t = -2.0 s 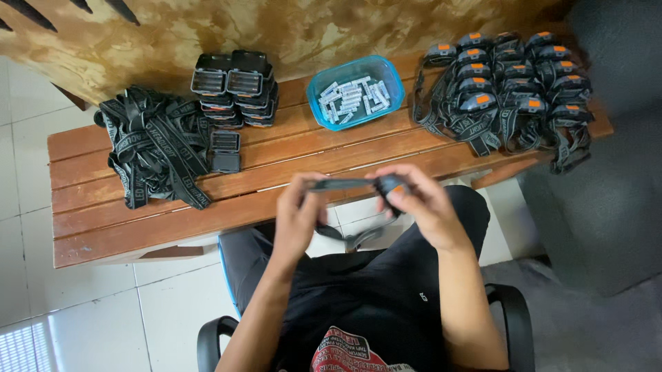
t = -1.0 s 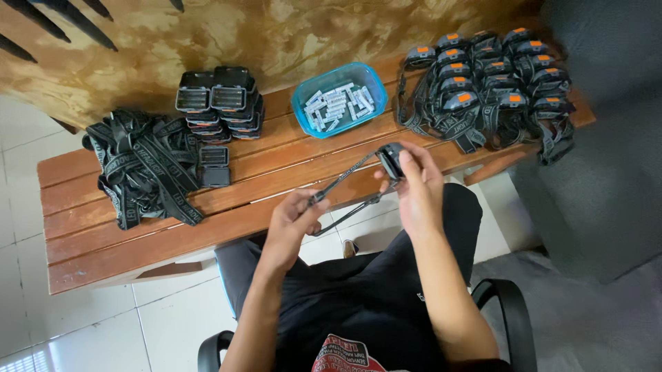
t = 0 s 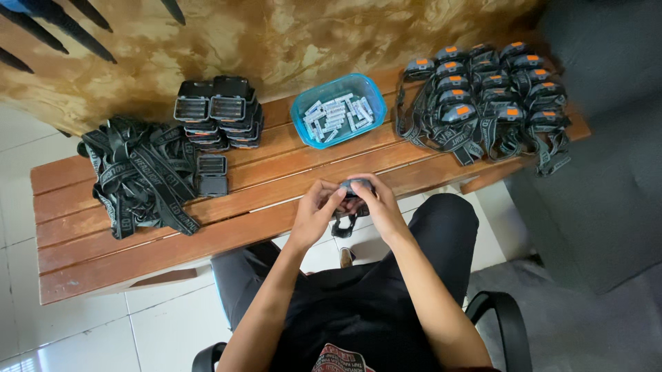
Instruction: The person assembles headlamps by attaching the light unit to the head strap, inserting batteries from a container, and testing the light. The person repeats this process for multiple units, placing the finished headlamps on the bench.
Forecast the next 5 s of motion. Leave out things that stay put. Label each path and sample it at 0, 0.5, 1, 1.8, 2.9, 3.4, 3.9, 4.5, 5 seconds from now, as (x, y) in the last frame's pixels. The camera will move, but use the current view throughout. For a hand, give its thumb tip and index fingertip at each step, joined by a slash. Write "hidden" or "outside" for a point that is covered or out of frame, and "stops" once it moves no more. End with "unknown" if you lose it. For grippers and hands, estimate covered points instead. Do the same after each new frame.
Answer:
headlamp with strap attached: (355, 189) (347, 181) (350, 180) (427, 73) (420, 82) stops
black headlamp light unit: (213, 175) (213, 175) (213, 175) (213, 175) (213, 175) (213, 175) (213, 175) (209, 174) (288, 180)
black and grey head strap: hidden hidden hidden hidden hidden hidden hidden (186, 191) (236, 182)
left hand: (345, 191)/(344, 188) (335, 184)/(334, 176) (333, 181)/(335, 174) (335, 180)/(339, 176) (334, 181)/(339, 178) (335, 180)/(341, 177) (308, 174)/(310, 174) (228, 190)/(192, 176) (306, 198)/(277, 175)
right hand: (354, 183)/(349, 175) (345, 176)/(343, 166) (337, 193)/(342, 164) (419, 84)/(423, 62) (404, 127)/(416, 114) (397, 132)/(415, 116) (381, 154)/(379, 148) (371, 159)/(370, 160) (375, 159)/(373, 158)

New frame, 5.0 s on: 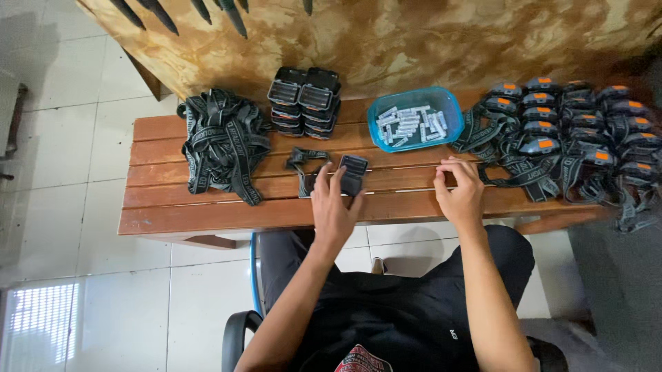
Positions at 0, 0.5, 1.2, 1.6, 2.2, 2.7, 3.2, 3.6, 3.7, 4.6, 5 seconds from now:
black headlamp light unit: (352, 175) (396, 178) (396, 178) (396, 178) (396, 178) (396, 178) (396, 178) (396, 178) (396, 178) (376, 165) (370, 163)
black and grey head strap: (305, 165) (312, 170) (274, 168) stops
white AAA battery: hidden hidden hidden hidden hidden hidden hidden (420, 124) (427, 140) (429, 162) (424, 164)
left hand: (365, 194)/(344, 167) (384, 193)/(363, 174) (384, 144)/(371, 142) (382, 144)/(376, 147) (384, 143)/(376, 148) (381, 138)/(376, 145) (381, 139)/(377, 148) (381, 139)/(378, 149) (387, 144)/(380, 154) (386, 179)/(382, 155) (375, 179)/(370, 168)
right hand: (440, 172)/(438, 171) (441, 171)/(439, 171) (442, 171)/(441, 172) (452, 158)/(449, 157) (399, 137)/(401, 138) (425, 124)/(417, 119) (396, 138)/(404, 146) (418, 134)/(420, 122) (427, 147)/(431, 125) (427, 164)/(436, 154) (423, 166)/(433, 155)

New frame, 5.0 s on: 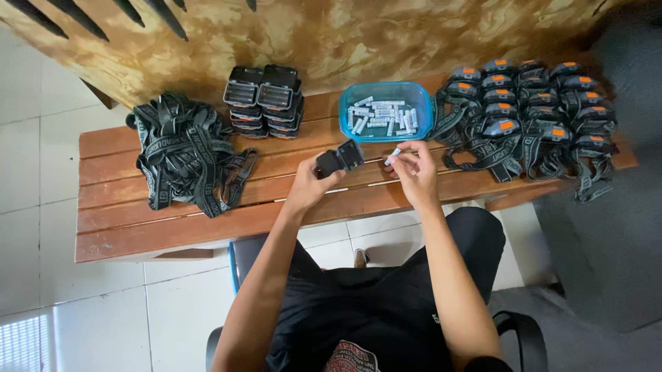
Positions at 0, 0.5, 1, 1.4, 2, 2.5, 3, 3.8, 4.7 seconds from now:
black headlamp light unit: (339, 159) (356, 164) (359, 164) (359, 166) (357, 165) (357, 168) stops
white AAA battery: (393, 156) (376, 163) (374, 163) (372, 162) (369, 161) (367, 167) stops
white AAA battery: hidden hidden hidden hidden hidden hidden hidden (370, 108) (377, 168)
left hand: (345, 175)/(339, 165) (360, 167)/(362, 160) (366, 169)/(360, 167) (368, 168)/(360, 169) (358, 164)/(358, 155) (366, 178)/(358, 154) (364, 177)/(357, 157) (369, 187)/(361, 152) (368, 190)/(364, 153)
right hand: (392, 158)/(401, 147) (377, 165)/(383, 156) (372, 166)/(371, 158) (373, 164)/(371, 160) (381, 161)/(391, 152) (391, 120)/(392, 111) (380, 129)/(378, 119) (373, 114)/(366, 99) (375, 171)/(377, 170)

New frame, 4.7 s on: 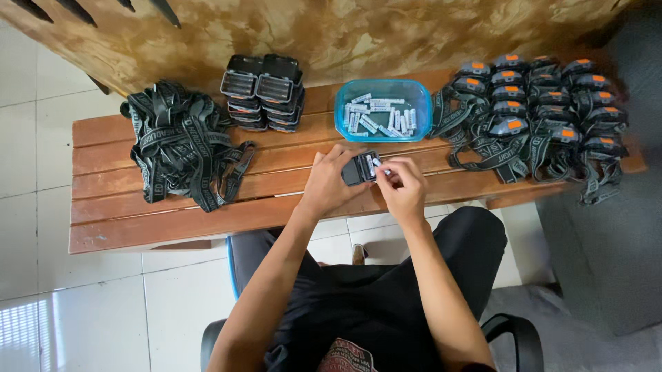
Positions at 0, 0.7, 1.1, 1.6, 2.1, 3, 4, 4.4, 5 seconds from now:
white AAA battery: (380, 165) (373, 163) (375, 167) (377, 168) (376, 165) (374, 160) (366, 157) (369, 162) (370, 167)
white AAA battery: hidden hidden hidden hidden hidden (399, 109) (368, 168) (367, 173) (368, 176)
right hand: (378, 169)/(380, 167) (375, 175)/(381, 152) (374, 179)/(373, 153) (375, 178)/(372, 157) (373, 175)/(369, 155) (396, 120)/(394, 116) (377, 172)/(379, 164) (375, 179)/(387, 157) (373, 181)/(373, 157)

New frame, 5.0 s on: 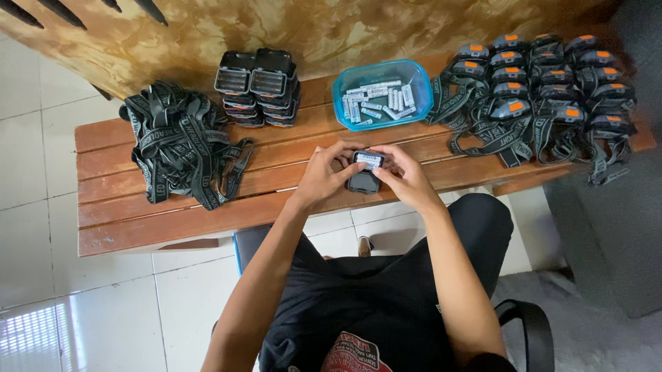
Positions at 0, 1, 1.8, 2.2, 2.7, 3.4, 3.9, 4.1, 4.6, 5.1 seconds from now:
black headlamp light unit: (365, 170) (368, 172) (372, 158) (369, 163) (368, 155) (414, 151) (411, 162) stops
left hand: (365, 168)/(365, 147) (363, 162)/(367, 156) (362, 163)/(363, 153) (363, 172)/(365, 154) (363, 172)/(363, 147) (340, 145)/(341, 143) (340, 145)/(344, 146) stops
right hand: (372, 171)/(372, 147) (371, 160)/(368, 153) (368, 166)/(377, 147) (377, 154)/(371, 150) (371, 159)/(371, 139) (411, 149)/(415, 140) (403, 163)/(407, 155) (404, 162)/(406, 153) (403, 157)/(407, 151) (396, 158)/(403, 151)

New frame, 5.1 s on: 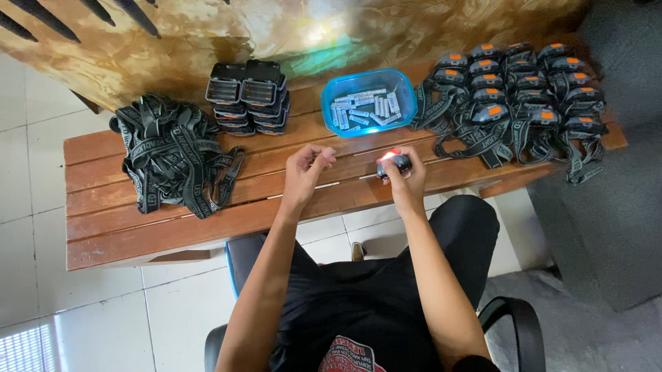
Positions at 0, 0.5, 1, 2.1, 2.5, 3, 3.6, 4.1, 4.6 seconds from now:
black headlamp light unit: (394, 165) (391, 165) (394, 161) (391, 160) (364, 166) (361, 168) (358, 161) (360, 158) (356, 162)
left hand: (331, 150)/(334, 152) (329, 150)/(332, 153) (330, 150)/(333, 153) (341, 157)/(339, 149) (353, 159)/(362, 160) (354, 161)/(364, 158) (350, 162)/(354, 154) (351, 163)/(350, 156) (357, 166)/(354, 156)
right hand: (384, 161)/(390, 154) (381, 163)/(389, 154) (380, 160)/(400, 138) (368, 162)/(387, 148) (351, 181)/(372, 153) (346, 183)/(358, 152) (363, 174)/(364, 154) (380, 160)/(363, 153) (362, 173)/(361, 144)

